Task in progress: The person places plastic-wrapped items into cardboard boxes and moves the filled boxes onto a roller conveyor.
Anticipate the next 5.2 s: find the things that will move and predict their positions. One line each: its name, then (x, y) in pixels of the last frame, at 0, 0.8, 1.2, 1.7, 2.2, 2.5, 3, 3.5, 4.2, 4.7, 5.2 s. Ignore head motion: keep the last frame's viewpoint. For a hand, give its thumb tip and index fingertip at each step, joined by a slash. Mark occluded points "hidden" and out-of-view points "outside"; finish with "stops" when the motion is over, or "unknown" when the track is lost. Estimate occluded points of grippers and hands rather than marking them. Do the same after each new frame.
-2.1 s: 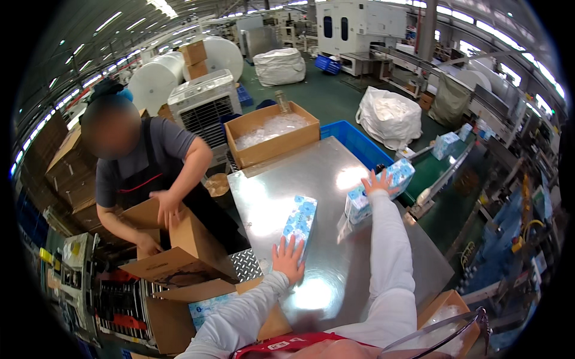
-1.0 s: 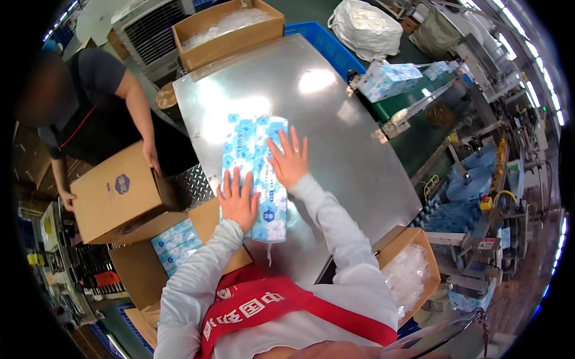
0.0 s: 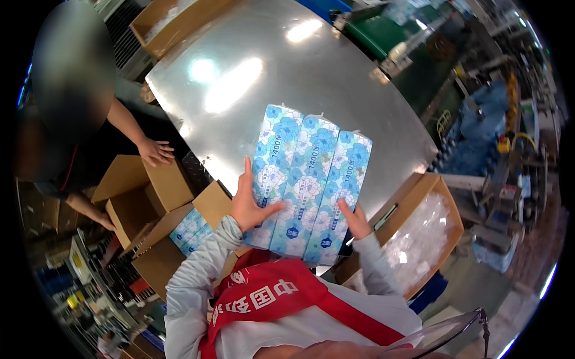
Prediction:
blue floral tissue pack: (272, 175) (141, 216) (159, 257) (174, 240) (177, 238) (174, 239) (174, 239) hidden hidden hidden hidden
blue floral tissue pack: (305, 186) (213, 273) (164, 287) (182, 267) (185, 262) (175, 268) (175, 268) hidden hidden hidden hidden
blue floral tissue pack: (340, 197) (264, 309) (174, 304) (200, 281) (205, 274) (202, 277) hidden hidden hidden hidden hidden
printed cardboard box: (187, 242) (187, 242) (187, 242) (187, 242) (187, 242) (198, 252) (172, 275) (177, 263) (115, 275) (118, 301) (118, 301)
left hand: (283, 205)/(246, 160) (127, 264)/(131, 230) (170, 277)/(149, 258) (198, 285)/(174, 258) (198, 278)/(174, 247) (173, 297)/(153, 293) (191, 269)/(158, 255) (178, 256)/(162, 257) (129, 265)/(119, 262) (168, 283)/(159, 283) (205, 288)/(203, 285)
right hand: (340, 202)/(339, 191) (250, 313)/(243, 281) (221, 251)/(225, 222) (189, 222)/(200, 207) (203, 242)/(195, 223) (248, 221)/(267, 208) (173, 239)/(157, 224) (231, 221)/(233, 218) (140, 243)/(146, 231) (149, 243)/(157, 238) (249, 240)/(261, 238)

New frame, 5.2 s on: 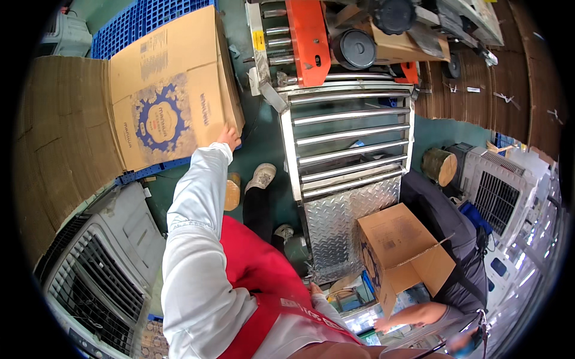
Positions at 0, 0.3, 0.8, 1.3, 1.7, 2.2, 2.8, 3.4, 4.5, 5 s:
printed cardboard box: (169, 97) (146, 116) outside outside outside outside outside (381, 344) (363, 317) (366, 356)
left hand: (229, 146)/(233, 137) (201, 164)/(206, 148) outside (351, 355)/(345, 342) (358, 348)/(394, 321) (356, 309)/(386, 297) (365, 326)/(389, 313) (351, 197)/(350, 178) (358, 249)/(368, 238) (384, 321)/(388, 295)
right hand: (312, 284)/(307, 288) (308, 279)/(305, 277) (321, 285)/(345, 276) outside (376, 346)/(392, 346) (355, 313)/(371, 309) (374, 324)/(372, 320) (358, 323)/(370, 314) (333, 277)/(336, 273) (345, 294)/(359, 294)

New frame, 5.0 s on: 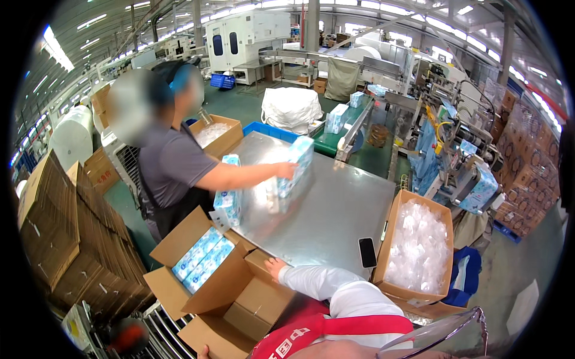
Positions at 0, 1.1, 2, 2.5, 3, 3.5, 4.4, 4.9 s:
printed cardboard box: (241, 310) (246, 299) (249, 304) (252, 306) (248, 309) stops
blue floral tissue pack: (357, 99) (357, 99) (357, 99) (357, 99) (304, 149) (309, 172) (297, 176) (278, 170)
blue floral tissue pack: hidden (362, 99) (362, 99) (362, 99) (362, 99) (362, 99) (362, 99) (305, 187)
left hand: (196, 333)/(194, 327) (198, 271)/(185, 273) (213, 330)/(204, 334) (248, 301)/(234, 292) (276, 269)/(267, 253) (292, 232)/(274, 212) (285, 217)/(261, 201) (268, 244)/(234, 226)
right hand: (274, 281)/(267, 265) (285, 271)/(280, 252) (287, 271)/(280, 253) (288, 272)/(282, 254) (286, 165)/(277, 157) (291, 199)/(277, 189) (288, 198)/(275, 188) (302, 223)/(297, 199)

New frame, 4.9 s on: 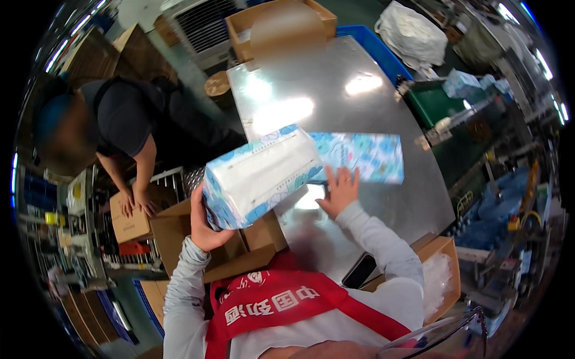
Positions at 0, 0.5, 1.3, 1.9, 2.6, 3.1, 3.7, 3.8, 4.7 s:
blue floral tissue pack: (261, 175) (198, 243) (247, 253) (233, 244) stops
blue floral tissue pack: (355, 158) (313, 146) (209, 234) (221, 225) stops
blue floral tissue pack: (462, 84) (462, 84) (462, 84) (386, 153) (290, 232) (188, 219) (206, 210) (207, 211) (216, 208)
small clear plastic packet: hidden hidden hidden hidden hidden hidden (289, 235) (251, 227) hidden
blue floral tissue pack: hidden hidden (365, 117) (365, 117) (365, 117) (365, 117) (365, 117) (365, 117) (310, 138)
blue floral tissue pack: hidden hidden hidden hidden hidden (406, 80) (406, 80) (406, 80) (420, 90)
left hand: (235, 224)/(206, 181) (196, 270)/(186, 235) (237, 253)/(228, 242) (259, 175)/(259, 164) (256, 238)/(259, 204) (210, 232)/(219, 220) (235, 243)/(233, 210) (233, 245)/(225, 215) (299, 180)/(293, 151)
right hand: (322, 195)/(336, 163) (324, 148)/(329, 135) (248, 230)/(236, 219) (314, 167)/(318, 159) (406, 282)/(420, 279) (411, 302)/(421, 297) (290, 242)/(290, 244) (253, 230)/(254, 238) (352, 105)/(365, 89)

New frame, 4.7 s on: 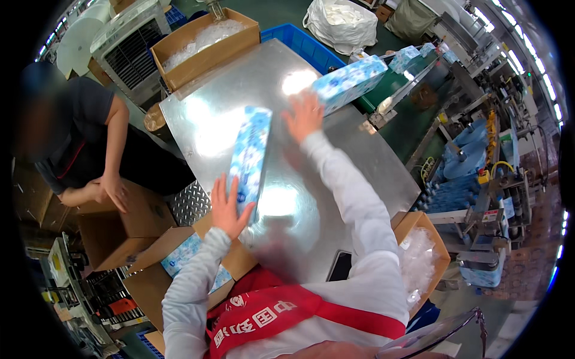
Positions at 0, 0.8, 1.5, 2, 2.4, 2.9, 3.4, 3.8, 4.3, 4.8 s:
printed cardboard box: (187, 267) (187, 267) (187, 267) (187, 267) (187, 267) (187, 267) (187, 267) (187, 267) (187, 267) (186, 284)
blue floral tissue pack: (250, 160) (228, 162) (235, 166) (261, 221) (251, 223) (156, 279) (154, 278) (161, 267) (175, 259) (170, 266)
blue floral tissue pack: (349, 83) (261, 166) (265, 169) (293, 228) (287, 229) (171, 310) (166, 299) (174, 293) (186, 279) (183, 284)
blue floral tissue pack: (404, 59) (404, 59) (344, 98) (326, 235) (323, 237) (173, 338) (179, 317) (179, 317) (198, 299) (194, 304)
left hand: (249, 207)/(234, 181) (248, 191)/(239, 172) (250, 190)/(220, 161) (269, 244)/(240, 210) (251, 235)/(249, 219) (135, 282)/(134, 270) (151, 304)/(129, 284) (172, 314)/(145, 282) (184, 306)/(162, 271) (185, 337)/(166, 313)
right hand: (282, 117)/(292, 97) (285, 140)/(289, 126) (317, 105)/(324, 96) (329, 243)/(324, 245) (323, 239)/(321, 229) (261, 302)/(266, 295) (189, 284)/(169, 257) (182, 273)/(161, 248) (220, 286)/(193, 254) (205, 277)/(213, 248)

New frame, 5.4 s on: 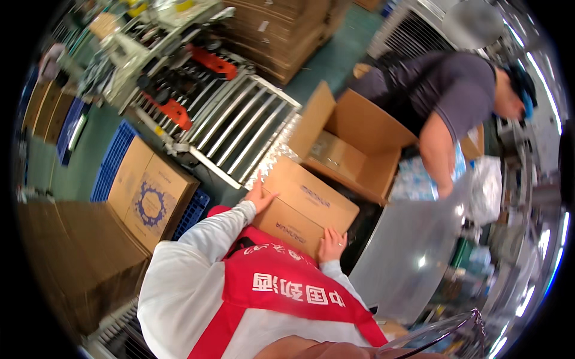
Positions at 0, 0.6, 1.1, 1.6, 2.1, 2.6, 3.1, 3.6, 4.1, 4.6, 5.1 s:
printed cardboard box: (304, 208) (254, 134) (234, 85) (223, 70) (223, 70) hidden hidden hidden hidden hidden hidden
printed cardboard box: (151, 195) (151, 195) (151, 195) (143, 185) (150, 202) (146, 192) (129, 192) (187, 223) (303, 221) (308, 215) (314, 221)
left hand: (278, 194)/(257, 169) (240, 127)/(238, 105) (205, 89)/(198, 76) (193, 182)/(190, 174) (175, 223)/(175, 220) (197, 200)/(198, 195) (143, 201)/(139, 188) (98, 232)/(99, 215) (234, 164)/(205, 136) (285, 203)/(296, 171) (281, 243)/(288, 209)
right hand: (324, 237)/(333, 226) (275, 165)/(272, 167) (238, 97)/(247, 99) (312, 251)/(316, 253) (315, 253)/(315, 255) (317, 268)/(319, 270) (304, 249)/(307, 249) (298, 227)/(310, 201) (352, 248)/(367, 237) (335, 209)/(363, 194) (341, 206)/(353, 190)

